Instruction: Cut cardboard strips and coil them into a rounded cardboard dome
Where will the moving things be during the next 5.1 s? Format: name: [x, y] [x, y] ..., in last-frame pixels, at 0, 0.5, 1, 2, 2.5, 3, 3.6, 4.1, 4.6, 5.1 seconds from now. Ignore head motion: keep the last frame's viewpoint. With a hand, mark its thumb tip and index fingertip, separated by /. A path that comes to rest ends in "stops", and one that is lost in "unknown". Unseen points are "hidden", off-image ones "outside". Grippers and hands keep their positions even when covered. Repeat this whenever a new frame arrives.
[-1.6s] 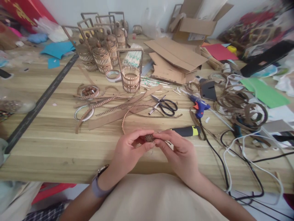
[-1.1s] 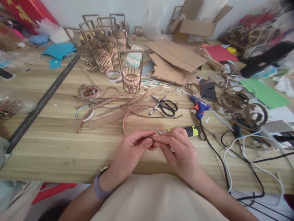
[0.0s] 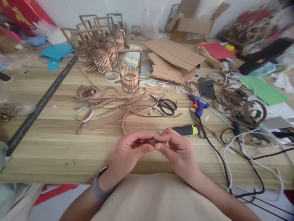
small cardboard coil: [152, 141] [148, 141] [145, 147] hidden hidden [135, 128] [161, 168] [159, 163] [156, 150] [157, 154]
thin white tape roll: [84, 114] [84, 114] [84, 114] [84, 113] [88, 116] [159, 128] [182, 146] [174, 143] [154, 130] [153, 132]
left hand: [156, 145]/[154, 137] [149, 143]/[152, 136] [148, 150]/[151, 148] [95, 121]/[96, 121] [79, 118]/[81, 114] [132, 131]/[139, 128] [162, 174]/[165, 173] [164, 169]/[162, 165] [158, 152]/[158, 148] [158, 154]/[159, 155]
right hand: [153, 143]/[154, 143] [153, 142]/[149, 142] [150, 147]/[146, 149] [169, 148]/[172, 158] [163, 155]/[166, 162] [160, 141]/[153, 136] [179, 138]/[167, 130] [174, 140]/[171, 137] [188, 134]/[183, 130] [172, 135]/[166, 137]

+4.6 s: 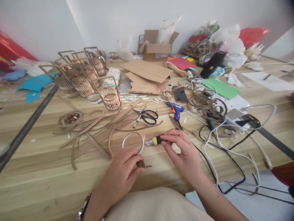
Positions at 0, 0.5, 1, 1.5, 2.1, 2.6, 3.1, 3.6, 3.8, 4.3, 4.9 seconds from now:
small cardboard coil: [141, 164] [142, 168] [142, 176] [133, 155] [138, 156] [139, 157] [141, 157] [142, 156] [142, 156] [140, 156] [142, 163]
thin white tape roll: [133, 144] [132, 147] [132, 155] [123, 137] stops
small piece of white tape: hidden hidden hidden [143, 142] [147, 136] [151, 139] [146, 152] [146, 152] [146, 152] [144, 153] [145, 157]
left hand: [142, 166]/[143, 161] [143, 168]/[145, 168] [141, 178]/[144, 173] [134, 156]/[136, 151] [142, 158]/[143, 149] [142, 160]/[144, 151] [144, 159]/[145, 153] [144, 158]/[137, 158] [145, 158]/[137, 159] [145, 159]/[134, 163] [142, 167]/[137, 172]
right hand: [164, 141]/[159, 139] [152, 145]/[148, 148] [159, 138]/[159, 141] [143, 157]/[143, 143] [144, 155]/[148, 137] [145, 157]/[151, 137] [148, 153]/[148, 153] [147, 152]/[148, 155] [145, 153]/[147, 155] [144, 155]/[146, 154] [145, 162]/[139, 143]

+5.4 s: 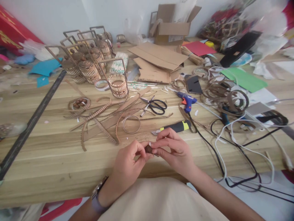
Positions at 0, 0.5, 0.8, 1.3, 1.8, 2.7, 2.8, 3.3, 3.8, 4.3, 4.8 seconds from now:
left hand: [147, 153]/[141, 158] [139, 149]/[144, 161] [147, 149]/[149, 144] [146, 150]/[147, 157] [149, 149]/[144, 152] [151, 150]/[147, 144] [148, 147]/[146, 141] [148, 146]/[147, 143] [149, 149]/[147, 144] [149, 147]/[147, 143] [149, 146]/[146, 142]
right hand: [151, 148]/[149, 147] [148, 146]/[147, 147] [151, 145]/[150, 147] [151, 150]/[148, 150] [150, 151]/[139, 141] [145, 158]/[145, 147] [147, 154]/[149, 145] [153, 145]/[149, 149] stops

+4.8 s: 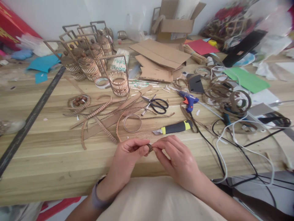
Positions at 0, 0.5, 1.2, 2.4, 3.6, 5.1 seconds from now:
small cardboard coil: [149, 148] [149, 147] [150, 146] [145, 146] [141, 143] [149, 152]
left hand: [151, 146]/[148, 142] [151, 146]/[148, 142] [152, 147]/[150, 142] [147, 144]/[145, 134] [144, 136]/[143, 129] [148, 151]/[149, 139]
right hand: [157, 145]/[153, 151] [157, 145]/[152, 151] [158, 145]/[156, 152] [164, 131]/[160, 133] [146, 149]/[142, 151] [151, 150]/[157, 152]

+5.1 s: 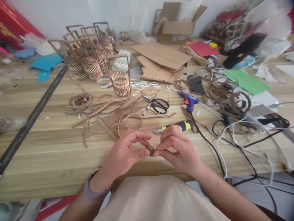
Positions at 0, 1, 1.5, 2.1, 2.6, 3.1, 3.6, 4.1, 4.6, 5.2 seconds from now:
small cardboard coil: [151, 150] [145, 146] [130, 143] [127, 136] [125, 136] [114, 172] [138, 143] [141, 146] [142, 146] [142, 149]
long curved cardboard strip: [124, 114] [124, 114] [124, 114] [124, 114] [124, 114] [139, 170] [181, 141] [169, 149] [168, 144] [181, 139]
left hand: [150, 149]/[150, 138] [144, 145]/[148, 143] [129, 146]/[133, 143] [124, 139]/[129, 137] [121, 140]/[125, 135] [119, 168]/[119, 168] [138, 146]/[139, 142] [142, 148]/[143, 143] [144, 148]/[145, 144] [147, 150]/[147, 143]
right hand: [153, 148]/[158, 150] [146, 151]/[147, 149] [139, 144]/[140, 143] [142, 144]/[142, 147] [145, 142]/[142, 142] [139, 177]/[129, 151] [160, 147]/[151, 150] [153, 147]/[151, 142] [151, 147]/[148, 145] [149, 151]/[145, 148]

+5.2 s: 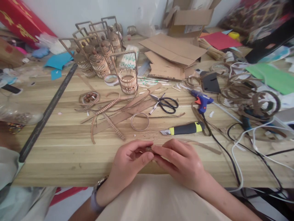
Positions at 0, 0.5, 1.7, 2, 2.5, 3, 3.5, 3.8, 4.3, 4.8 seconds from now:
small cardboard coil: [149, 150] [151, 152] [155, 159] [154, 152] [154, 157] [152, 148] [153, 153] [151, 149] [152, 147] [143, 145]
long curved cardboard strip: [191, 142] [189, 139] [173, 136] [177, 131] [174, 134] [177, 127] [177, 124] [176, 113] [215, 144] [197, 171]
left hand: [153, 153]/[154, 145] [153, 149]/[153, 140] [158, 160]/[162, 165] [158, 153]/[154, 147] [160, 163]/[159, 156] [157, 153]/[155, 147] [159, 159]/[160, 154] [156, 154]/[157, 153] [152, 151]/[157, 143] [143, 148]/[147, 141]
right hand: [156, 154]/[152, 150] [157, 153]/[154, 149] [159, 159]/[156, 156] [163, 151]/[156, 152] [162, 156]/[154, 153] [163, 151]/[154, 151] [163, 153]/[158, 155] [164, 152]/[156, 153] [156, 153]/[158, 146] [150, 144]/[148, 141]

